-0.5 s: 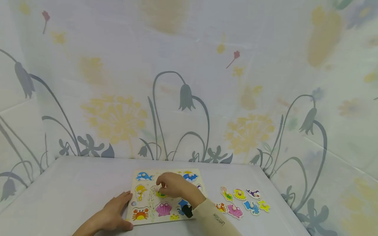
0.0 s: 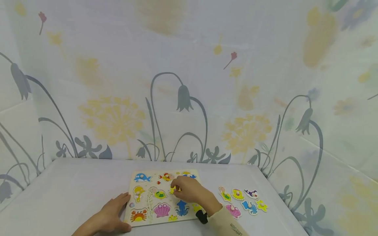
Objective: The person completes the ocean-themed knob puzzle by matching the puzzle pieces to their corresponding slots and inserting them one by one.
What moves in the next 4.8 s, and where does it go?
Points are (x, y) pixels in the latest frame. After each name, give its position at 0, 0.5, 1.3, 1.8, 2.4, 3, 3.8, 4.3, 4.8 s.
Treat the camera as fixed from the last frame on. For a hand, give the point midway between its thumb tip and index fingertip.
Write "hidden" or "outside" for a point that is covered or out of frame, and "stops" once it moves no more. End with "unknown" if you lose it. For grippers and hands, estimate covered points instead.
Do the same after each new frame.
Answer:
green turtle puzzle piece: (226, 195) (226, 195) hidden hidden (226, 195) (225, 194) (219, 193) (207, 192) (191, 191)
right hand: (174, 190) (190, 191) (212, 188) (221, 189) (225, 193) (224, 193) (220, 192) (209, 190) (193, 190)

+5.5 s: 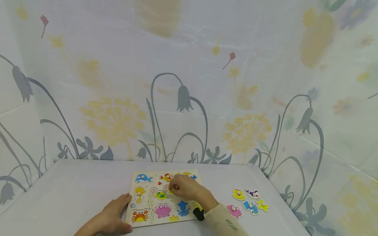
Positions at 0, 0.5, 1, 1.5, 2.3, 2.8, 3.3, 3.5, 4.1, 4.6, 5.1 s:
green turtle puzzle piece: (171, 191) (159, 194) stops
right hand: (173, 189) (163, 191) (160, 193) (159, 193) (166, 191) (183, 190) (198, 194) (204, 193) (221, 190) (231, 189) (236, 192)

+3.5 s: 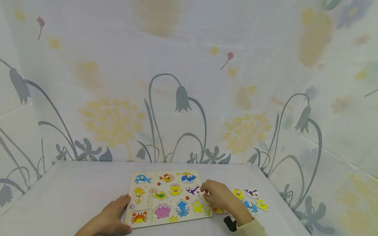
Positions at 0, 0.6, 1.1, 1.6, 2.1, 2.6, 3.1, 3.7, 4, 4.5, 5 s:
round yellow sea creature puzzle piece: (238, 194) hidden hidden (237, 194) (237, 193) (237, 193) (236, 193) (230, 193) (224, 192) (214, 193) (204, 191)
right hand: (203, 193) (221, 190) (231, 189) (236, 191) (238, 193) (239, 192) (237, 191) (231, 191) (224, 190) (215, 191) (204, 189)

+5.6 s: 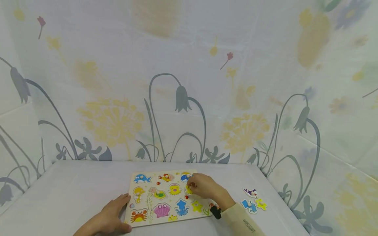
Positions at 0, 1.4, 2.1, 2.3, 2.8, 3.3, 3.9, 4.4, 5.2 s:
round yellow sea creature puzzle piece: (190, 189) (174, 190) stops
right hand: (191, 187) (175, 188) (175, 188) (175, 188) (175, 188) (193, 185) (219, 187) (237, 186) (252, 190)

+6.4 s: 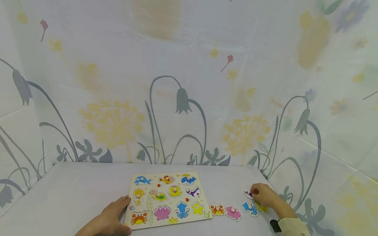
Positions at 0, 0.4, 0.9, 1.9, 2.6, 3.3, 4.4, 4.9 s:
purple whale puzzle piece: (250, 195) (247, 194) (238, 192) (218, 191) (205, 190) (193, 192) stops
right hand: (252, 195) (248, 194) (240, 192) (220, 190) (207, 189) (196, 192) stops

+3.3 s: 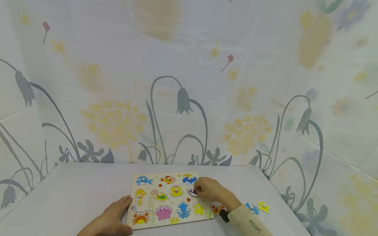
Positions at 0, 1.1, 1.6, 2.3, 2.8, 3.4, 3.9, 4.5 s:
right hand: (198, 192) (196, 193) (195, 191) (206, 194) (213, 198) (216, 205) (218, 208) (218, 208)

